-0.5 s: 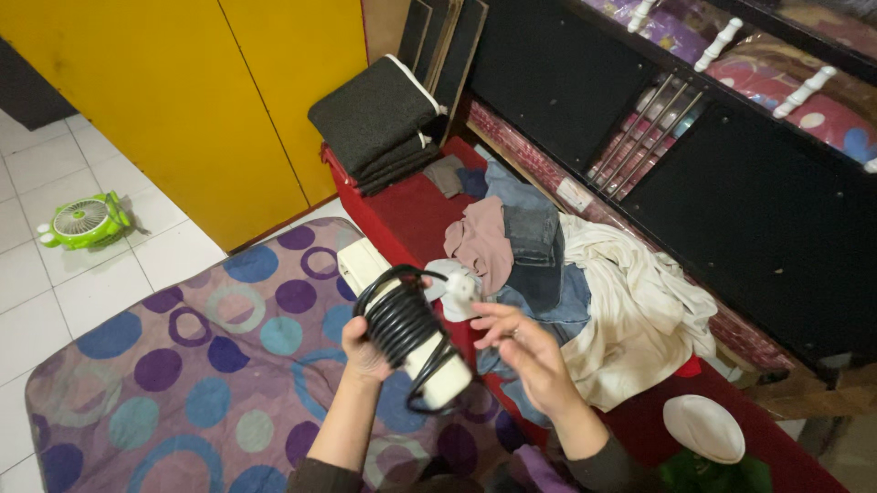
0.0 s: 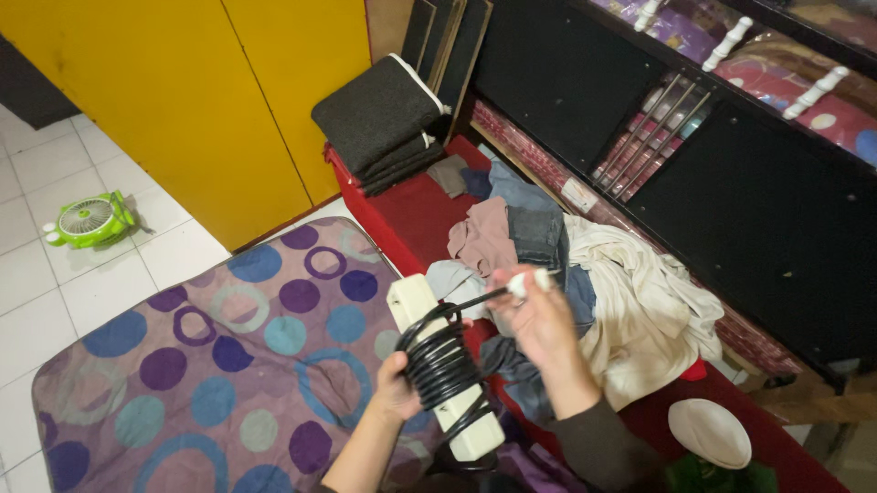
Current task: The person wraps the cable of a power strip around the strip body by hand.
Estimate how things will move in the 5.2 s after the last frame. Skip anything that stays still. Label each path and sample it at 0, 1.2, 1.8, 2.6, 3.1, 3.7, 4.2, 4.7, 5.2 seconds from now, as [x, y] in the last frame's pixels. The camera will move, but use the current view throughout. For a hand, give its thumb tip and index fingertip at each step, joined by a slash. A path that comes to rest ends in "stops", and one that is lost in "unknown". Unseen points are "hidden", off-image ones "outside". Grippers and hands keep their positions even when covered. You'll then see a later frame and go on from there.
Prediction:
white power strip with black cable: [441, 367] [473, 341] [452, 341] [404, 317] [413, 314] [369, 278] [337, 190] [355, 128] [393, 87]
left hand: [398, 363]/[445, 328] [419, 317]/[446, 310] [411, 318]/[441, 309] [360, 282]/[408, 280] [373, 284]/[420, 269] [330, 283]/[323, 273] [317, 209]/[301, 192] [321, 164]/[304, 151] [334, 192]/[329, 189]
right hand: [531, 273]/[513, 270] [548, 257]/[531, 262] [533, 266]/[520, 272] [582, 311]/[564, 276] [487, 349]/[474, 329] [456, 313]/[435, 291] [394, 219]/[387, 199] [396, 165]/[383, 171] [417, 115]/[418, 121]

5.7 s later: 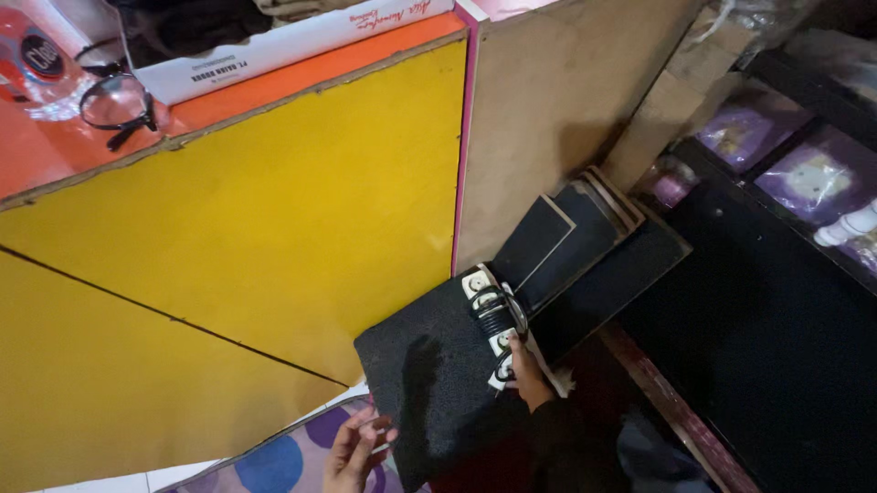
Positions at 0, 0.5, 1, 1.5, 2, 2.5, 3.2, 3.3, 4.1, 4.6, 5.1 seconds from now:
white power strip with black cable: [493, 316] [485, 312] [487, 300] stops
left hand: [368, 432]/[368, 414] [380, 436]/[381, 416] [382, 429]/[385, 409] outside outside outside outside outside outside outside outside
right hand: [509, 325]/[507, 341] [501, 314]/[503, 313] [553, 381]/[560, 358] outside outside outside outside outside outside outside outside

